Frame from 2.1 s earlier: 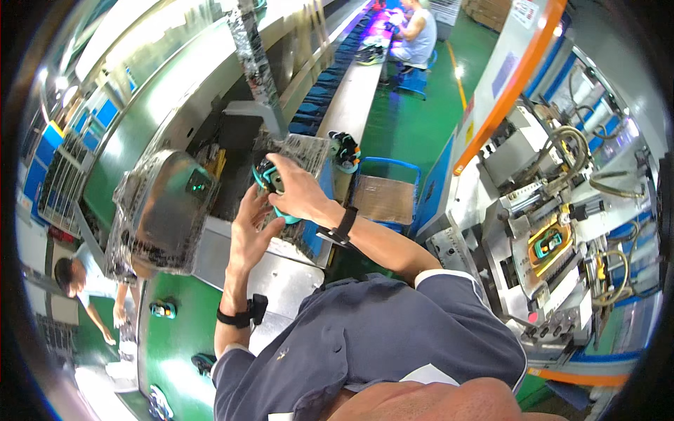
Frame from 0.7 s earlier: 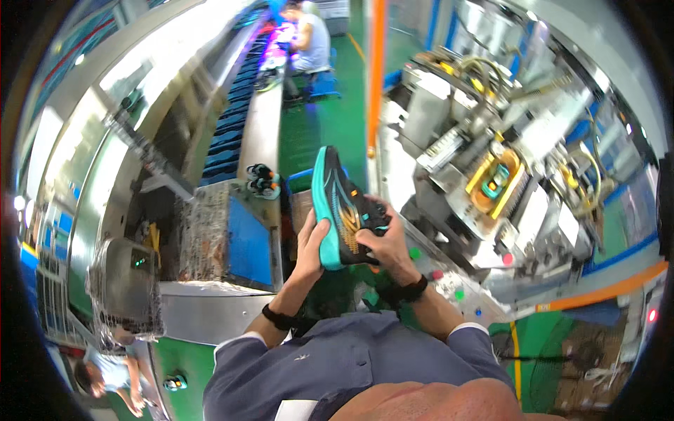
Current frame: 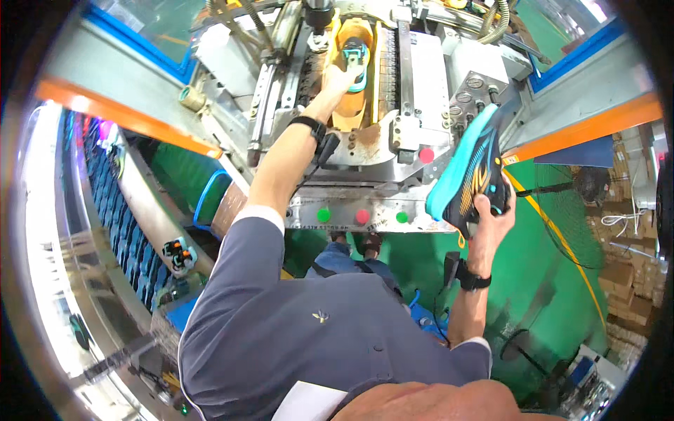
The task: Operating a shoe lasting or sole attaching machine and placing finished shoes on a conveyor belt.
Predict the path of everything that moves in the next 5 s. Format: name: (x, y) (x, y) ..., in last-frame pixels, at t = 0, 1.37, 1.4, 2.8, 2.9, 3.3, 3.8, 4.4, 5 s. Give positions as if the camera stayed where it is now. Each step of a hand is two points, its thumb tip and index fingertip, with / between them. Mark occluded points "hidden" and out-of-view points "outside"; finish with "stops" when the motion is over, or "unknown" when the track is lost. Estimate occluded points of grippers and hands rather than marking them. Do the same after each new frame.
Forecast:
black and teal sneaker: (355, 63) (242, 280) (247, 281) (295, 394) (292, 399) (280, 420) stops
black and teal sneaker: (474, 174) (375, 62) stops
black and teal sneaker: hidden hidden hidden (124, 394) (124, 394) (132, 401) (124, 391) (161, 374) (369, 148)
left hand: (361, 70)/(340, 71) (248, 297)/(243, 290) (252, 294)/(248, 288) (295, 393)/(297, 391) (291, 398)/(293, 397) (276, 411)/(283, 415) (274, 356)/(280, 353) (170, 391)/(171, 363) (338, 175)/(322, 142)
right hand: (481, 195)/(500, 175) (315, 130)/(312, 122) (310, 155)/(304, 151) (122, 390)/(119, 399) (127, 401)/(127, 410) (137, 404)/(131, 403) (121, 393)/(111, 391) (120, 370)/(116, 365) (377, 177)/(389, 146)

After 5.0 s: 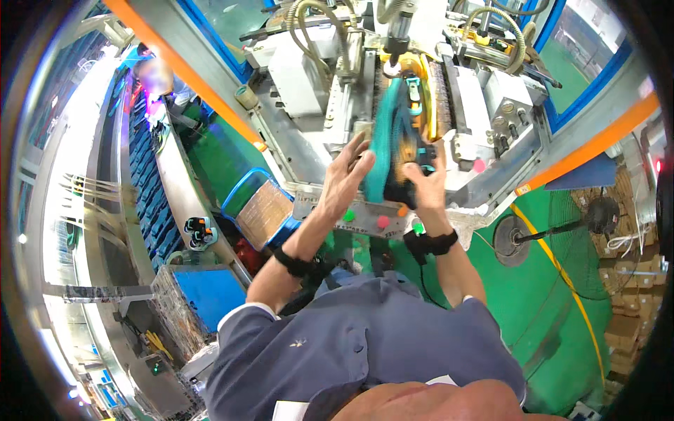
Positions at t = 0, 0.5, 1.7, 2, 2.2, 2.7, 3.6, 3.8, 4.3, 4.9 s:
black and teal sneaker: (414, 95) (395, 89) (293, 269) (309, 312) (299, 342) (296, 414) (301, 417) stops
black and teal sneaker: (398, 145) (501, 165) (389, 93) stops
left hand: (372, 154)/(361, 134) (403, 98)/(382, 87) (288, 276)/(288, 274) (305, 320)/(306, 317) (299, 350)/(300, 349) (295, 412)/(300, 413) (174, 359)/(165, 338) (148, 355)/(140, 346) (99, 350)/(91, 354) (113, 361)/(107, 363)
right hand: (402, 166)/(415, 146) (506, 173)/(523, 163) (341, 197)/(338, 195) (340, 205)/(337, 203) (341, 203)/(339, 200) (247, 228)/(246, 224) (156, 310)/(159, 309) (155, 279)/(152, 279) (159, 291)/(155, 289) (162, 293)/(157, 290)

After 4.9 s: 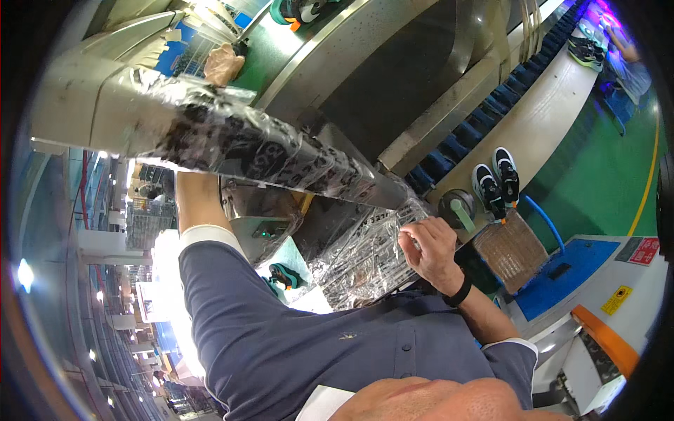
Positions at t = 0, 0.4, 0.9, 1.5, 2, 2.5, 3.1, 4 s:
black and teal sneaker: (298, 11) (191, 115) (367, 257) (385, 246) (378, 231) (371, 261) outside outside
left hand: (229, 123)/(219, 105) (154, 116)/(153, 109) (311, 214)/(311, 193) (351, 252)/(330, 229) (345, 256)/(332, 235) (345, 258)/(337, 236) outside outside
right hand: (405, 234)/(409, 232) (407, 232)/(408, 227) (366, 311)/(374, 261) (361, 272)/(357, 233) (358, 254)/(357, 229) (370, 303)/(390, 304) outside outside

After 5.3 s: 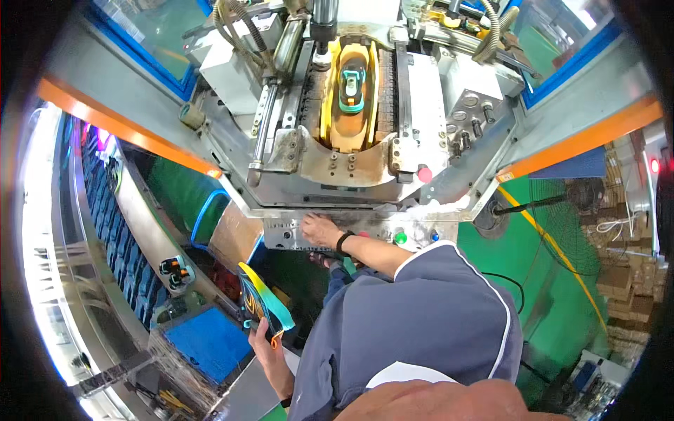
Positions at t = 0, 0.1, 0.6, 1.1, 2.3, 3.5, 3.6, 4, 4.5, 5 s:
black and teal sneaker: (263, 303) (259, 293) (259, 306) (273, 336) (275, 420) hidden hidden hidden hidden hidden
black and teal sneaker: (352, 86) (352, 86) (352, 86) (352, 86) (352, 86) (352, 86) (352, 86) (352, 86) (357, 76) (299, 158)
black and teal sneaker: hidden hidden hidden outside outside (173, 376) (188, 339) (360, 160) (480, 154) (370, 83)
left hand: (265, 319)/(259, 310) (257, 310)/(255, 305) (261, 323)/(258, 316) (285, 346)/(285, 342) (272, 417)/(276, 415) (173, 383)/(178, 349) (185, 347)/(198, 320) (349, 180)/(327, 148) (369, 94)/(349, 84) (288, 179)/(291, 167)
right hand: (304, 234)/(304, 227) (306, 232)/(306, 226) (307, 232)/(306, 227) (310, 226)/(310, 220) (127, 420)/outside (117, 330)/(123, 319) (144, 287)/(148, 266) (372, 171)/(381, 154) (488, 158)/(504, 148) (370, 66)/(383, 63)

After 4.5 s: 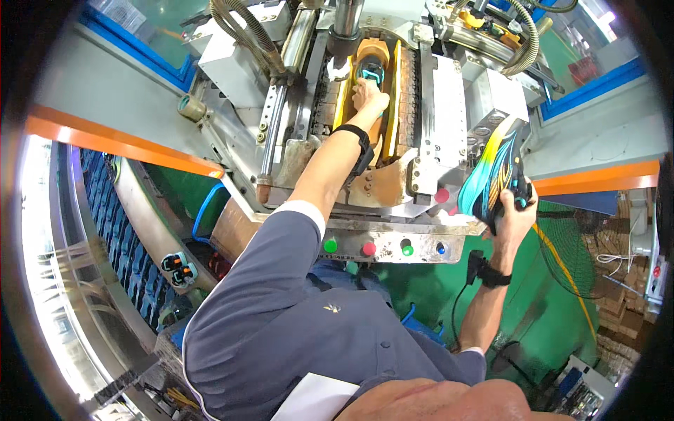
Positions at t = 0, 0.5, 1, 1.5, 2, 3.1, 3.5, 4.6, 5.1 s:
black and teal sneaker: (370, 76) (310, 181) (233, 279) (263, 295) (261, 311) (290, 376) hidden hidden hidden
black and teal sneaker: (497, 177) (385, 87) (365, 83) (374, 98) stops
left hand: (382, 96)/(361, 83) (298, 204)/(300, 187) (237, 300)/(234, 287) (262, 316)/(259, 303) (264, 329)/(261, 319) (294, 375)/(290, 375) (272, 280)/(273, 277) (303, 225)/(299, 225) (303, 222)/(297, 223)
right hand: (506, 187)/(522, 175) (386, 68)/(399, 64) (355, 96)/(373, 73) (312, 236)/(309, 230) (311, 235)/(308, 229) (328, 245)/(322, 230) (591, 190)/(606, 181) unknown

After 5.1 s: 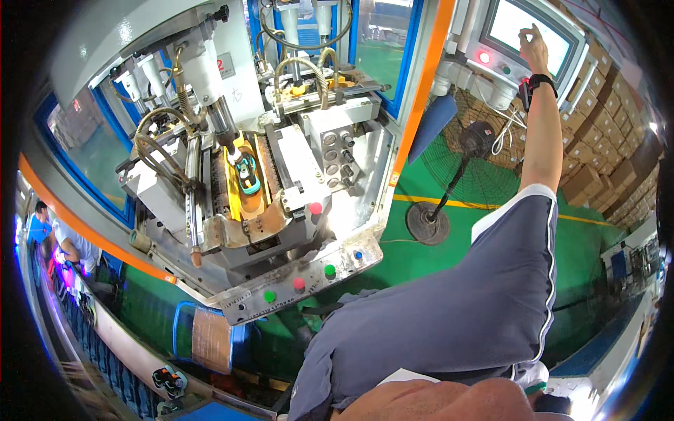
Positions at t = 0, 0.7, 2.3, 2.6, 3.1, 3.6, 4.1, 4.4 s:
black and teal sneaker: hidden hidden hidden hidden hidden (163, 390) (293, 222) (360, 185)
left hand: (251, 297)/(249, 303) (242, 283)/(237, 293) outside outside outside outside (276, 232)/(267, 224) (252, 180)/(243, 186)

